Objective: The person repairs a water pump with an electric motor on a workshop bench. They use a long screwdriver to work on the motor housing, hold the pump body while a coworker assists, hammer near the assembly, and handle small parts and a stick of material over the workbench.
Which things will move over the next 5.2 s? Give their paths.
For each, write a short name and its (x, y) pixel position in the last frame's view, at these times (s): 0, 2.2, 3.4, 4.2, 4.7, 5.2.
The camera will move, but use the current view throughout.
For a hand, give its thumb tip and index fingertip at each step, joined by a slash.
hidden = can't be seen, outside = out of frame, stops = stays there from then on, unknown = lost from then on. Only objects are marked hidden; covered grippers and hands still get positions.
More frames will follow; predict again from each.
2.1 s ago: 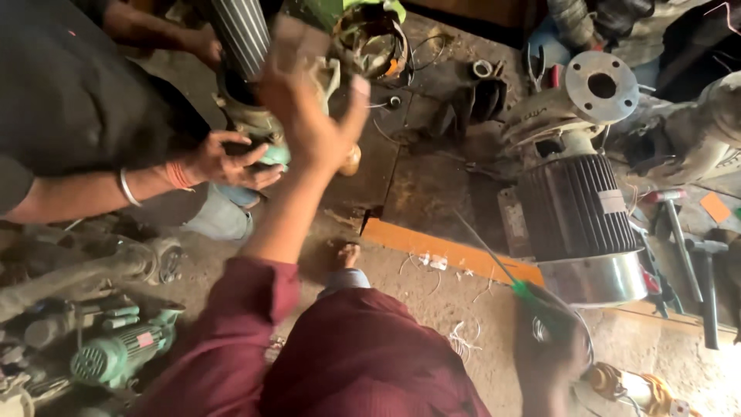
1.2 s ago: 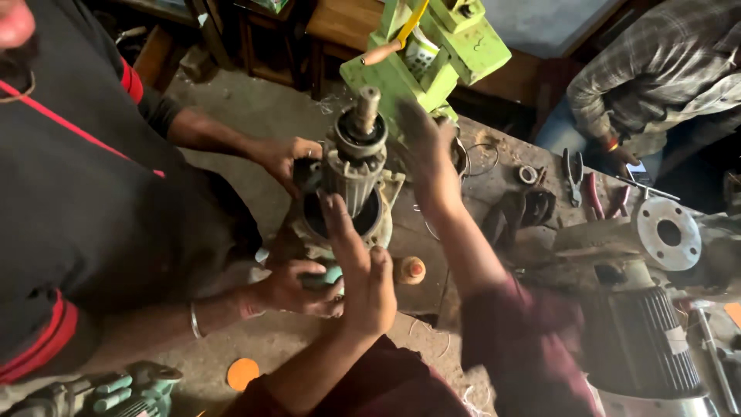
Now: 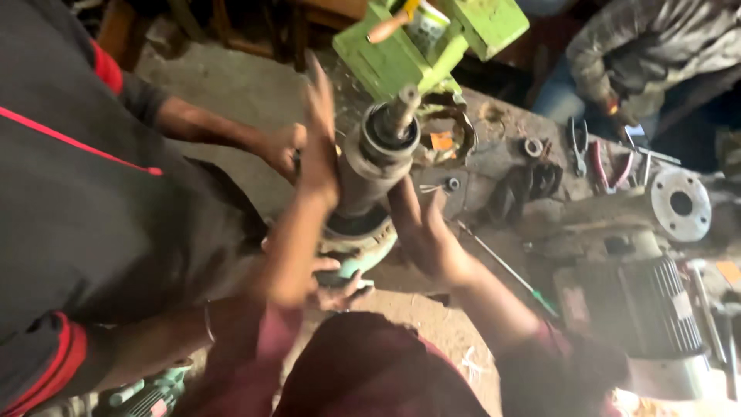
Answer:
green pump casing with rotor and shaft: (361, 199) hidden (375, 8) outside (322, 16) (333, 20)
small amber oil bottle with red nozzle: hidden (446, 194) (456, 145) (414, 117) (415, 140) (416, 134)
right hand: (394, 216)/(374, 174) (474, 229)/(498, 189) (482, 155)/(508, 106) (433, 141)/(447, 86) (432, 168)/(443, 118) (427, 154)/(444, 91)

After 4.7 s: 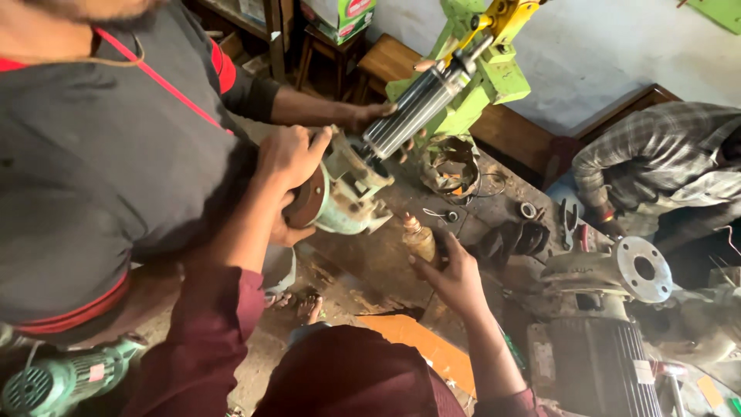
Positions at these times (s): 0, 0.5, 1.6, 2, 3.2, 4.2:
green pump casing with rotor and shaft: (370, 151) (377, 153) (397, 169) (401, 167) (407, 165) (392, 162)
small amber oil bottle with red nozzle: (418, 239) (418, 228) (433, 234) (432, 185) (439, 238) (447, 262)
left hand: (333, 127)/(316, 146) (350, 119)/(326, 137) (406, 114)/(386, 108) (413, 116)/(412, 95) (380, 167)/(369, 126) (349, 118)/(340, 93)
right hand: (413, 259)/(430, 229) (410, 248)/(432, 213) (427, 255)/(451, 219) (432, 207)/(444, 162) (428, 254)/(451, 229) (431, 271)/(452, 248)

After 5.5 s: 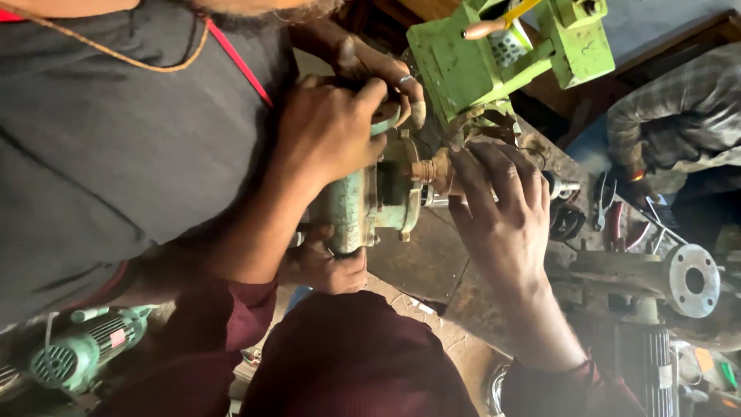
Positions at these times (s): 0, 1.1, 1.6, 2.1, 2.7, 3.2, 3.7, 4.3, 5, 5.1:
green pump casing with rotor and shaft: (408, 182) (432, 183) (457, 190) (477, 189) (510, 191) (520, 187) (564, 162) (491, 165) (454, 167) (449, 167)
small amber oil bottle with red nozzle: (452, 173) (470, 173) (490, 176) (505, 173) (530, 171) (549, 164) (606, 257) (554, 292) (562, 275) (562, 275)
left hand: (382, 132)/(376, 101) (398, 125)/(398, 76) (420, 126)/(441, 32) (448, 118)/(475, 17) (477, 115)/(505, 37) (476, 120)/(487, 51) (492, 86)/(499, 30) (371, 112)/(348, 83) (317, 196)/(283, 172) (313, 207)/(274, 180)
right hand: (463, 190)/(458, 151) (494, 187)/(478, 143) (519, 191)/(508, 148) (541, 185)/(528, 144) (575, 185)/(565, 141) (607, 174)/(601, 129) (599, 268)/(656, 246) (551, 311)/(627, 300) (585, 124)/(553, 81) (567, 95)/(534, 69)

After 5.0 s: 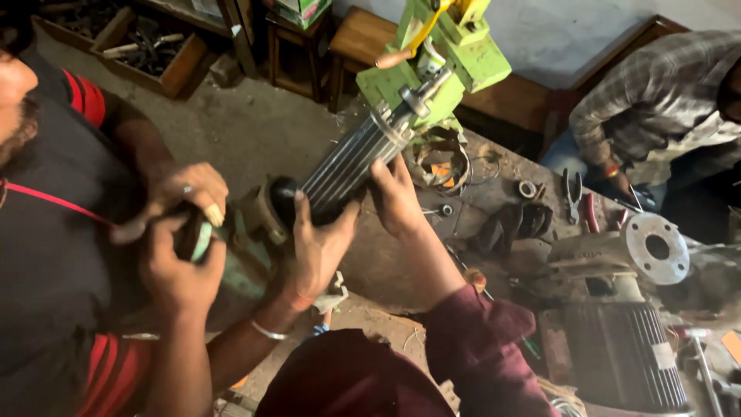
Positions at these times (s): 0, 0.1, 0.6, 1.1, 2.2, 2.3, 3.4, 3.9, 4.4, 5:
green pump casing with rotor and shaft: (303, 204) (303, 205) (337, 223) (334, 207) (310, 187) (309, 187) (312, 182) (304, 170) (302, 167) (306, 164)
left hand: (216, 233)/(188, 221) (216, 241)/(186, 227) (267, 263)/(241, 247) (267, 213)/(245, 187) (304, 77)/(289, 29) (269, 79)/(268, 41) (301, 190)/(289, 159) (247, 89)/(243, 59) (322, 60)/(312, 27) (291, 130)/(297, 109)
right hand: (377, 165)/(375, 141) (364, 150)/(360, 136) (376, 211)/(386, 175) (350, 194)/(371, 152) (429, 199)/(358, 177) (442, 176)/(378, 148) (341, 77)/(300, 72) (442, 116)/(386, 88) (356, 198)/(327, 170) (358, 109)/(325, 98)

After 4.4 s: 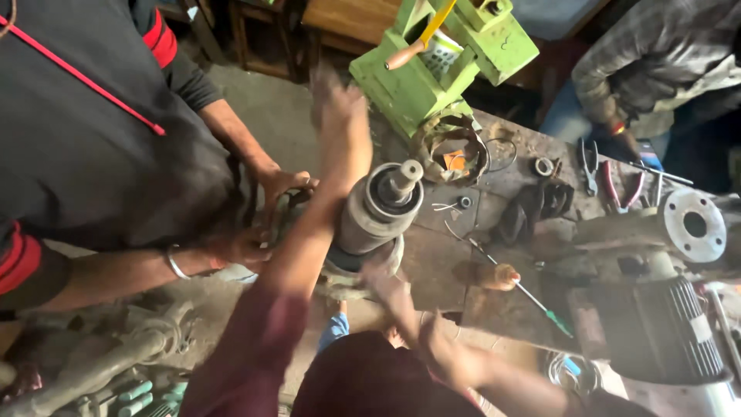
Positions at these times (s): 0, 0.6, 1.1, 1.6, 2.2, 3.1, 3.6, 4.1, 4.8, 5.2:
green pump casing with rotor and shaft: (364, 232) (364, 221) (370, 216) (361, 226) (348, 216) (347, 209) (342, 213) (336, 204) (323, 179) (323, 179)
small amber oil bottle with red nozzle: (499, 277) (499, 277) (499, 277) (499, 277) (499, 277) (499, 277) (499, 277) (499, 277) (499, 277) (499, 251)
left hand: (363, 105)/(344, 65) (350, 198)/(340, 159) (332, 206)/(315, 166) (360, 97)/(357, 46) (405, 191)/(370, 123) (415, 177)/(367, 102) (404, 173)/(356, 88) (410, 150)/(361, 66) outside/(576, 404) (526, 284)/(508, 235)
right hand: (441, 277)/(390, 231) (421, 169)/(369, 144) (474, 110)/(420, 87) (488, 257)/(395, 222) (397, 69)/(326, 58) (387, 55)/(297, 58) (533, 112)/(424, 89) (429, 197)/(408, 141) outside outside

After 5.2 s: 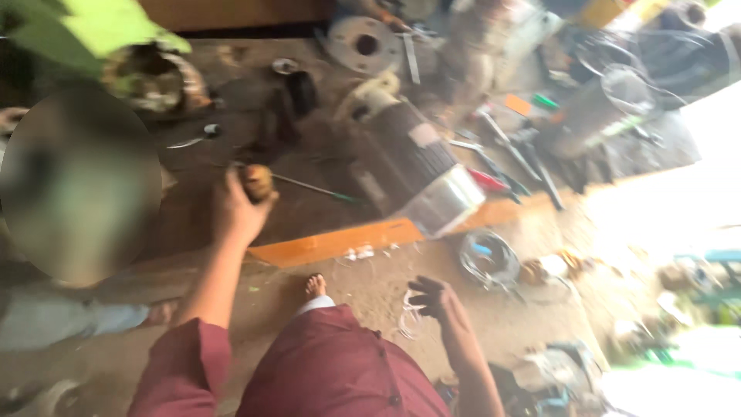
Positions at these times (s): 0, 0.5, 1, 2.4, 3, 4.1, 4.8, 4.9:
long green-handled screwdriver: (303, 186) (303, 186) (292, 167) (348, 193) (344, 171) (348, 147) (365, 155) (367, 162)
small amber oil bottle with red nozzle: (256, 182) (248, 174) (227, 169) stops
left hand: (275, 196)/(231, 164) (279, 184)/(264, 162) (323, 178)/(327, 165) (394, 180)/(420, 139) (398, 183)/(422, 142) (398, 177)/(402, 164) (298, 190)/(356, 188) (293, 177)/(332, 216)
right hand: (444, 295)/(420, 281) (457, 298)/(452, 286) (393, 242)/(398, 221) (269, 231)/(278, 245) (264, 195)/(272, 196) (261, 156)/(279, 129) (321, 186)/(369, 158) (323, 185)/(372, 155)

